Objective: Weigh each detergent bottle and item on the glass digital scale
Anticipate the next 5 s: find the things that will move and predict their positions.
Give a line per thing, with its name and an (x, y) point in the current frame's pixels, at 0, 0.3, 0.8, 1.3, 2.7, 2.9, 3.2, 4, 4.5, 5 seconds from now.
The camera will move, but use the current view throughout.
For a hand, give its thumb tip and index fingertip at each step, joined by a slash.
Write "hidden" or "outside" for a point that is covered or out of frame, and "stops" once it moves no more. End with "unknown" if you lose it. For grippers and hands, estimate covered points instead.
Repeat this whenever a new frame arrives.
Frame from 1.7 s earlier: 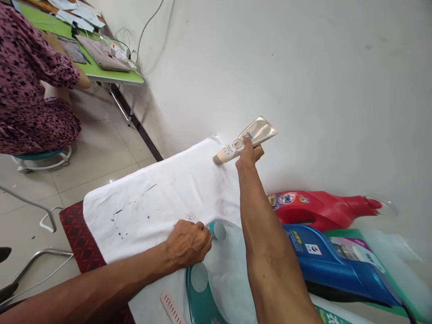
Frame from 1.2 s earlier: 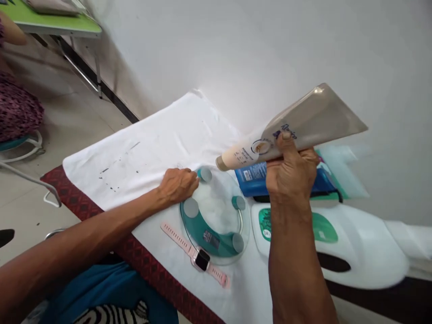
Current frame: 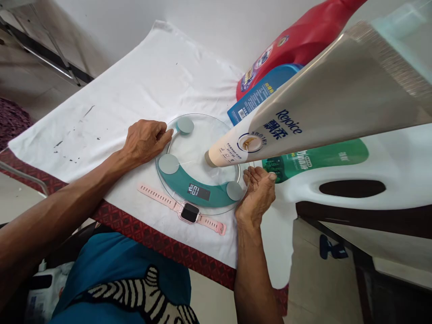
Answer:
beige Rejoice conditioner tube: (304, 110) (304, 110) (304, 110) (294, 124) (359, 199) stops
blue plastic bottle: (263, 94) (263, 94) (263, 94) (263, 94) (263, 94) (270, 94) (277, 94) (257, 130) (272, 127) (272, 127)
right hand: (280, 173)/(256, 167) (274, 172)/(256, 168) (267, 171)/(266, 162) (242, 139)/(249, 140) (272, 109)/(308, 116) unknown

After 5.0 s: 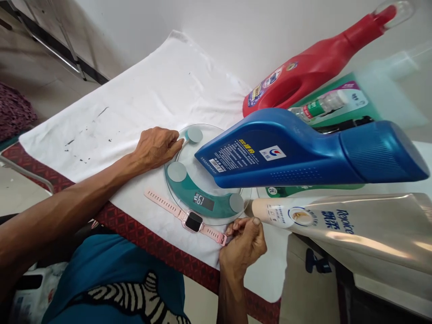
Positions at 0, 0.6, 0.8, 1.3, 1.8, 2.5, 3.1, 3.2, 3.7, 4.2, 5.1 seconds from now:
beige Rejoice conditioner tube: (348, 225) (348, 225) (348, 225) (348, 225) (348, 225) (348, 225) (347, 221) (343, 217) (306, 149) (314, 136) (314, 136)
blue plastic bottle: (290, 151) (290, 151) (290, 151) (295, 78) (224, 2) (216, 15) stops
left hand: (179, 141)/(167, 149) (179, 141)/(167, 149) (180, 142)/(166, 148) (181, 145)/(175, 151) (183, 152)/(180, 154) (179, 145)/(170, 151) (180, 145)/(167, 149) (179, 145)/(167, 150) stops
right hand: (256, 217)/(239, 228) (253, 217)/(244, 227) (254, 189)/(292, 191) (265, 76)/(298, 76) (216, 1)/(237, 4) (202, 33)/(220, 30) (340, 218)/(355, 228) (325, 213)/(322, 215) (290, 158)/(284, 161) (301, 193)/(277, 175) (313, 202)/(271, 190)

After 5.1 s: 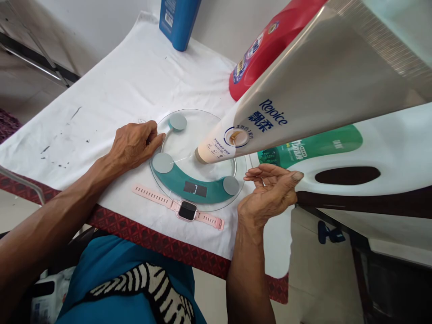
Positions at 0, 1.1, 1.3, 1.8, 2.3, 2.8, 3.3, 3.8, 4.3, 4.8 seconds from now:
beige Rejoice conditioner tube: (290, 95) (273, 118) (331, 72) outside outside (214, 2) stops
white detergent jug with green label: (358, 157) (358, 157) (358, 157) (358, 157) (358, 157) (358, 157) (367, 142) outside (332, 101) (303, 93)
left hand: (159, 137)/(152, 144) (161, 139)/(156, 145) (161, 140)/(158, 145) (163, 142)/(164, 149) (163, 139)/(158, 149) (161, 135)/(148, 144) (154, 124)/(140, 137) (155, 129)/(147, 140) stops
right hand: (303, 172)/(261, 167) (211, 150)/(227, 145) (231, 116)/(246, 117) (197, 17)/(206, 17) (195, 30)/(208, 24) (278, 107)/(310, 90) (415, 160)/(361, 178) outside unknown

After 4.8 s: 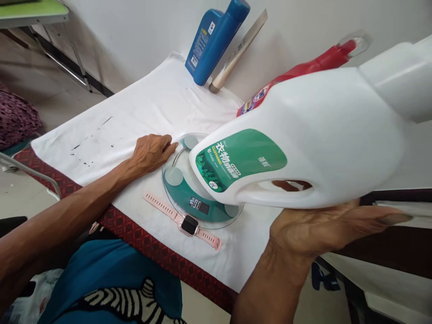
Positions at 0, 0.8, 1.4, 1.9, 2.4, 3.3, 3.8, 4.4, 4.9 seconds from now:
white detergent jug with green label: (304, 140) (304, 140) (304, 140) (304, 140) (299, 147) (304, 70) (220, 45) (207, 36) (207, 36)
right hand: (418, 202)/(318, 196) (294, 203)/(260, 214) (298, 205)/(263, 212) (358, 231)/(287, 195) (333, 173)/(298, 198) (335, 35)/(324, 94) (249, 2)/(240, 44) (240, 27)/(254, 37) (273, 84)/(305, 83)

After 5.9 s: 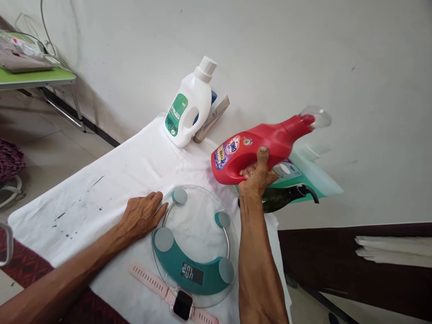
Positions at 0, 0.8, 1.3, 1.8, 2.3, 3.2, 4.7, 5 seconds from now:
red OMO detergent bottle: (260, 150) (268, 233) (278, 235) (278, 235) (278, 235) (278, 235) (190, 123) (178, 125)
right hand: (269, 145)/(260, 167) (293, 274)/(278, 292) unknown

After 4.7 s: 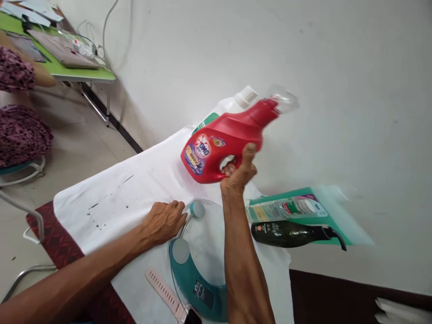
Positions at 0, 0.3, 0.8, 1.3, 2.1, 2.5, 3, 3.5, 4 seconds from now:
red OMO detergent bottle: (226, 141) (212, 140) stops
dark green pump bottle: (290, 234) (290, 234) (290, 234) (289, 232) (268, 245) (251, 243) (245, 238) stops
right hand: (255, 141)/(237, 164) (232, 139)/(221, 158) (286, 230)/(314, 241) (279, 223)/(296, 233) (254, 245)/(261, 236) (234, 245)/(246, 236) (289, 298)/(273, 279) (290, 299)/(266, 294) (282, 294)/(263, 294)

